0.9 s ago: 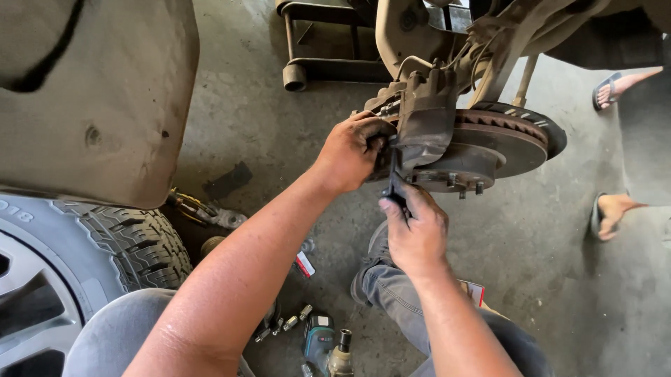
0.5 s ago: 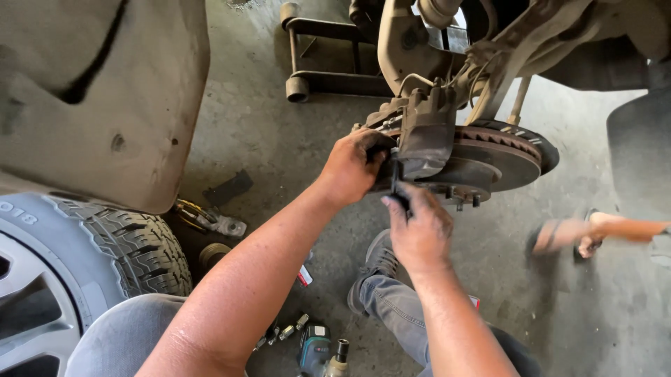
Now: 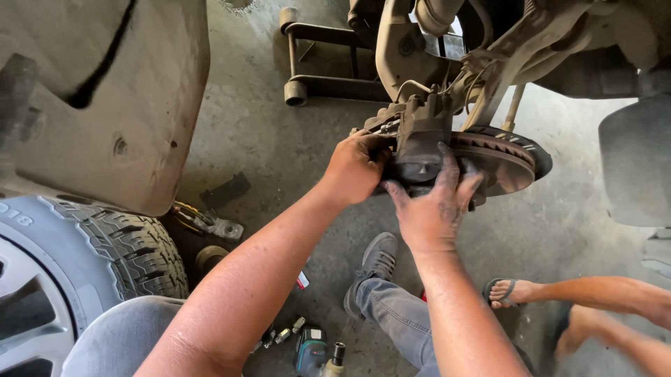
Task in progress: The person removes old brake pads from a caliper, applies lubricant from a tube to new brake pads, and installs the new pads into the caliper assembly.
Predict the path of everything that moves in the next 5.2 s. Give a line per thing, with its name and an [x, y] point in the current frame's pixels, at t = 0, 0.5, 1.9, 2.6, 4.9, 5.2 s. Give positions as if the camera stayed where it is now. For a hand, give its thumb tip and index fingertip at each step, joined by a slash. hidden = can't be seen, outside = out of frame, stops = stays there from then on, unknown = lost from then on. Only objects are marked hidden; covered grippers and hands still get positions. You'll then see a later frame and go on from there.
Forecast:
left hand: [390, 148]/[397, 145] [393, 128]/[396, 138] [390, 132]/[386, 124] [390, 128]/[389, 123] [285, 225]/[279, 225] [300, 243]/[307, 239]
right hand: [391, 185]/[444, 149] [394, 187]/[442, 144] [388, 187]/[436, 143] [390, 185]/[438, 145] [366, 122]/[410, 146] [364, 127]/[385, 123]

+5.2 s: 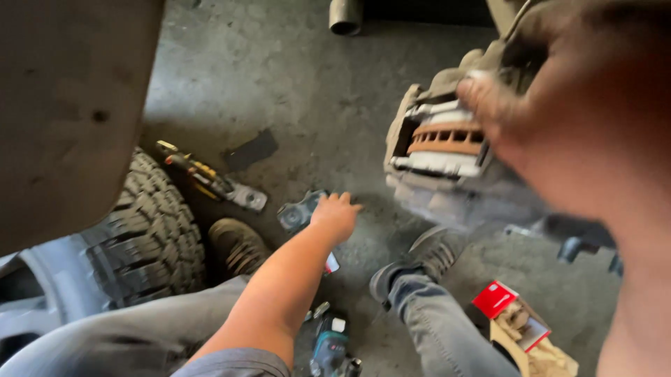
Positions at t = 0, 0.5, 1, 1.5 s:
small metal retaining clip: hidden [356, 194] [441, 39] [541, 41]
left hand: [349, 216]/[358, 210] [362, 204]/[364, 204] [435, 43]/[441, 42] [541, 42]/[553, 45]
right hand: [466, 82]/[511, 76] [513, 92]/[535, 31] [505, 210]/[536, 55] [514, 208]/[583, 34]

